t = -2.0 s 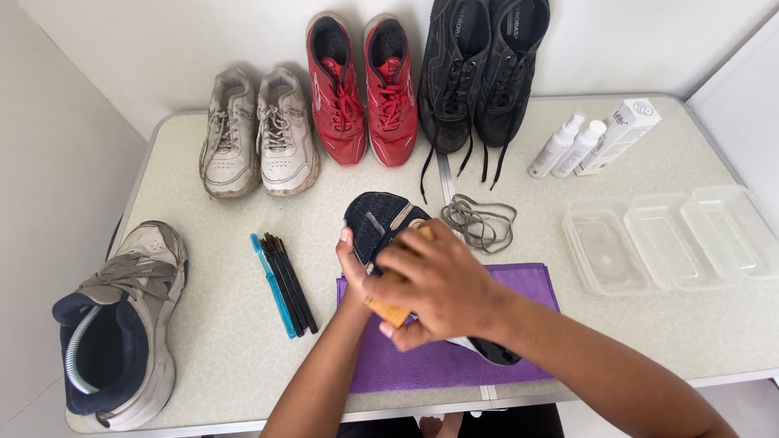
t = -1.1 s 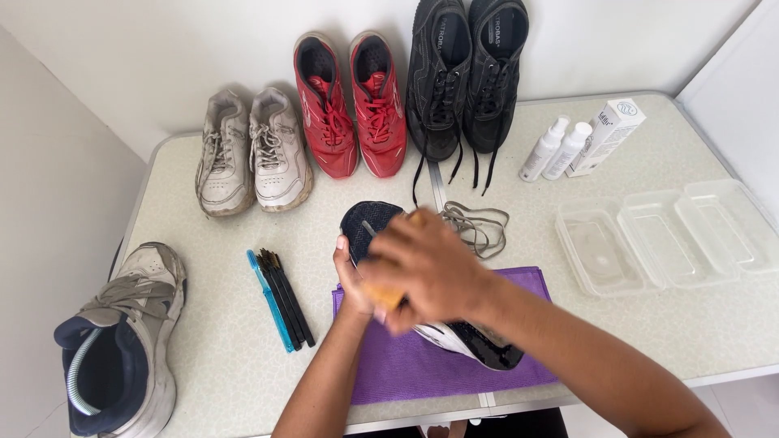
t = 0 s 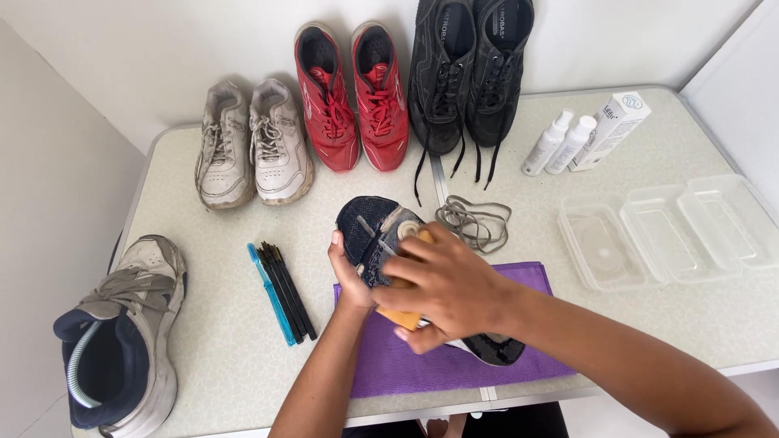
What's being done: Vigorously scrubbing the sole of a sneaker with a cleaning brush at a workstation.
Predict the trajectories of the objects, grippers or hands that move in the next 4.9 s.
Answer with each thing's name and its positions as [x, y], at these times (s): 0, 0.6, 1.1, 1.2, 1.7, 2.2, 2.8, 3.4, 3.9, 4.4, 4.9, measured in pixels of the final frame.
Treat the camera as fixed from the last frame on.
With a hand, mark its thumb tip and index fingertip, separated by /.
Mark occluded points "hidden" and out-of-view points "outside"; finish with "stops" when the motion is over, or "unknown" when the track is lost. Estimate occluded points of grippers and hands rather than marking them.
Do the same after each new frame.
wooden scrub brush with blue bristles: [410, 281] [491, 285] [504, 300] [484, 302] [517, 316] [459, 290] [438, 293] [397, 300] [448, 296] [481, 294] [445, 278]
left hand: [322, 222]/[375, 221] [334, 232]/[371, 214] [337, 231]/[371, 214] [338, 233]/[372, 215] [330, 234]/[371, 215] [323, 233]/[367, 214] [330, 230]/[373, 215] [334, 227]/[358, 210] [336, 230]/[369, 207] [331, 233]/[363, 208] [332, 234]/[375, 212]
right hand: [398, 331]/[374, 298] [465, 319]/[457, 277] [483, 319]/[479, 287] [450, 334]/[458, 279] [499, 335]/[486, 294] [443, 309]/[427, 277] [421, 314]/[402, 282] [375, 323]/[363, 300] [429, 327]/[406, 297] [471, 315]/[446, 287] [429, 295]/[412, 265]

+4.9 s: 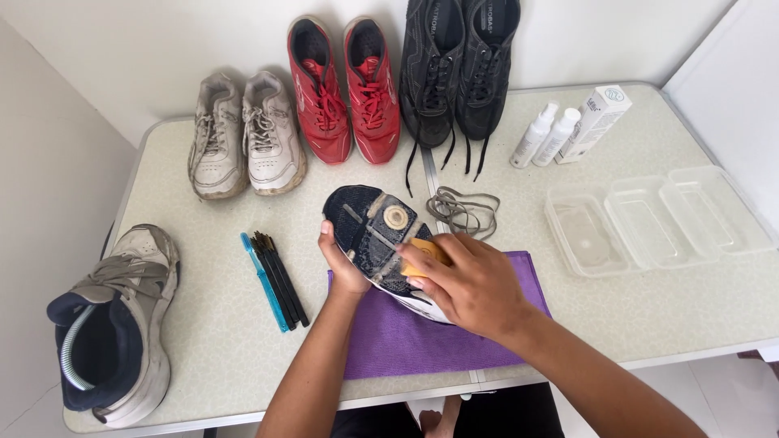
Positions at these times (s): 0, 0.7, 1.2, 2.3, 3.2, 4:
wooden scrub brush with blue bristles: [433, 260] [473, 272] [452, 252] [460, 257] [478, 290] [435, 268]
left hand: [324, 223]/[366, 202] [329, 223]/[358, 198] [323, 224]/[351, 200] [323, 228]/[350, 203] [326, 227]/[358, 207] [320, 227]/[346, 200]
right hand: [418, 277]/[402, 249] [456, 290]/[452, 249] [440, 269]/[432, 228] [446, 272]/[438, 232] [460, 309]/[460, 264] [420, 281]/[418, 236]

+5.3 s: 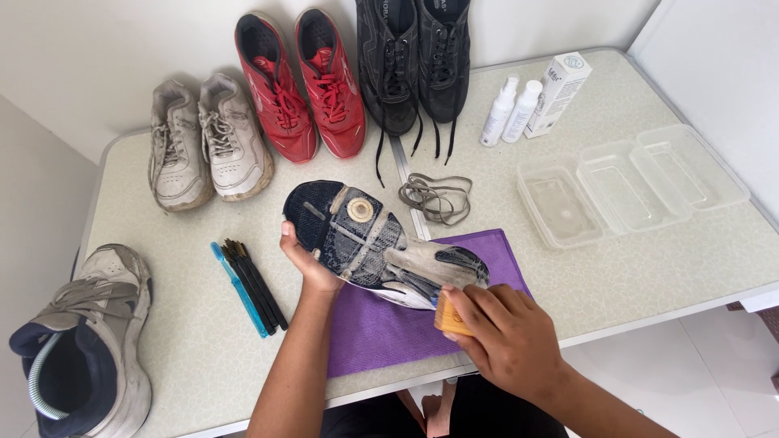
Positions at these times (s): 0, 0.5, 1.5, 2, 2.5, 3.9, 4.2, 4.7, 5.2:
white and navy sneaker with dark sole: [383, 248] [380, 249] [382, 251] [381, 249] [380, 250] [369, 242] [365, 242] [372, 237] [376, 239]
wooden scrub brush with blue bristles: [465, 315] [367, 273] [367, 272] [475, 297] [416, 272] [419, 236] [434, 257] [423, 246] [420, 248]
left hand: [284, 225]/[322, 197] [277, 227]/[321, 205] [282, 230]/[324, 210] [281, 229]/[317, 203] [280, 228]/[319, 200] [272, 198]/[319, 178] [266, 200]/[316, 179] [286, 188]/[299, 177] [320, 188]/[291, 175]
right hand: [452, 335]/[448, 289] [348, 289]/[348, 243] [352, 287]/[358, 237] [457, 312]/[460, 273] [400, 291]/[394, 248] [394, 259]/[395, 227] [411, 283]/[413, 248] [402, 268]/[407, 239] [392, 274]/[400, 242]

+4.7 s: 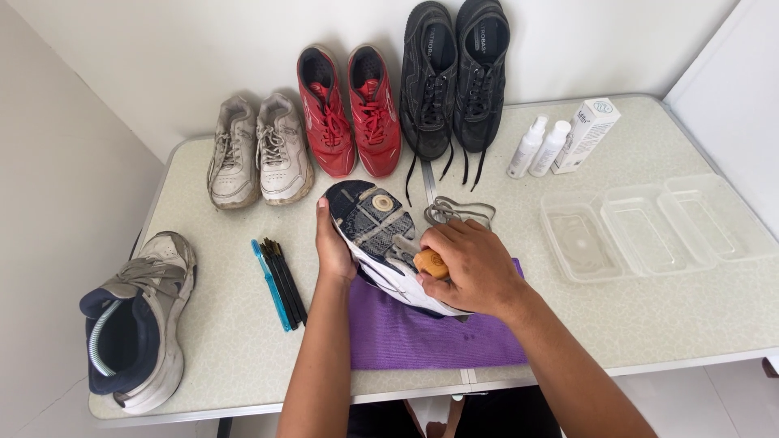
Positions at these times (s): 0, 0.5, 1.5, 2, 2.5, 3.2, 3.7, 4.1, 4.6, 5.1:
white and navy sneaker with dark sole: [394, 251] [399, 251] [402, 255] [391, 254] [387, 252] [384, 254] [378, 256] stops
wooden scrub brush with blue bristles: [441, 262] [438, 262] [449, 270] [448, 295] [438, 308] [465, 262] [478, 271] [451, 299] [463, 292] [475, 294]
left hand: [323, 198]/[335, 189] [354, 200]/[329, 186] [398, 291]/[426, 241] [393, 304]/[422, 250] [391, 303]/[417, 253] [391, 301]/[415, 250] [390, 302]/[411, 248] [387, 300]/[408, 244] [383, 300]/[403, 241] [384, 300]/[402, 241]
right hand: [419, 279]/[426, 253] [409, 283]/[420, 255] [426, 303]/[419, 264] [432, 324]/[419, 292] [421, 332]/[410, 303] [449, 278]/[443, 255] [462, 282]/[462, 260] [429, 314]/[427, 293] [442, 305]/[443, 282] [456, 302]/[455, 282]

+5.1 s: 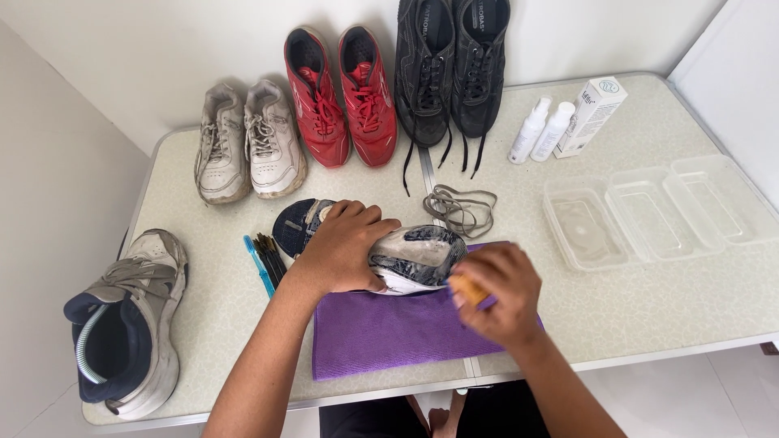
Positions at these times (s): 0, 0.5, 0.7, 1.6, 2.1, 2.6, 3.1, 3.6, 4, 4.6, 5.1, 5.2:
wooden scrub brush with blue bristles: [476, 285] [467, 267] [466, 244] [436, 242] [401, 253] [410, 239] [393, 272] [465, 233] [484, 248] [479, 261] [472, 265] [472, 267]
left hand: [381, 293]/[399, 231] [382, 293]/[399, 231] [381, 293]/[400, 231] [379, 294]/[397, 233] [378, 292]/[392, 240] [381, 295]/[392, 240] [381, 290]/[394, 237] [384, 299]/[395, 233] [382, 299]/[400, 236] [380, 297]/[400, 232] [405, 300]/[399, 229] [399, 294]/[400, 230]
right hand: [456, 294]/[455, 272] [450, 275]/[449, 255] [451, 253]/[447, 233] [419, 253]/[412, 227] [382, 269]/[377, 240] [391, 255]/[393, 221] [372, 288]/[378, 263] [447, 243]/[455, 220] [463, 261]/[473, 237] [460, 274]/[467, 249] [452, 281]/[456, 254] [452, 282]/[458, 256]

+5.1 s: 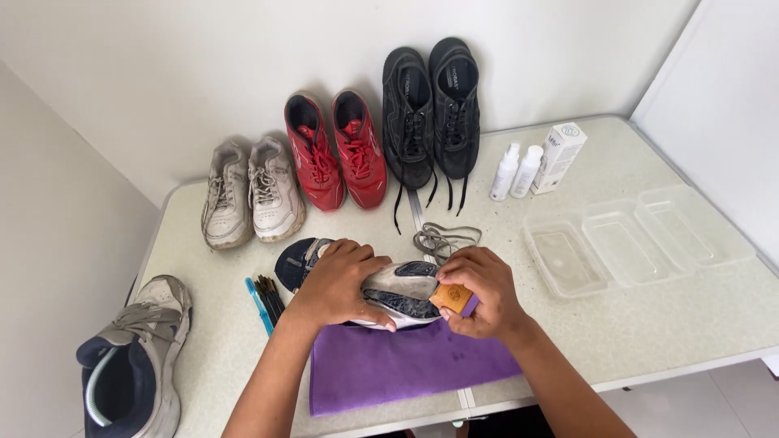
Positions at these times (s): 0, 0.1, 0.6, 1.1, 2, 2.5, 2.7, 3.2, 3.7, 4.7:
wooden scrub brush with blue bristles: [456, 296] [457, 297] [456, 312] [462, 276] [460, 314] [454, 329] [472, 291] [471, 277] [454, 299] [417, 283]
left hand: [397, 332]/[390, 265] [392, 327]/[391, 266] [401, 331]/[407, 266] [421, 338]/[405, 271] [416, 338]/[405, 272] stops
right hand: [439, 311]/[442, 286] [440, 313]/[444, 288] [437, 329]/[442, 304] [445, 289]/[451, 267] [446, 331]/[448, 304] [441, 347]/[443, 320] [459, 308]/[465, 282] [457, 290]/[460, 266] [439, 316]/[442, 290] [399, 297]/[404, 275]

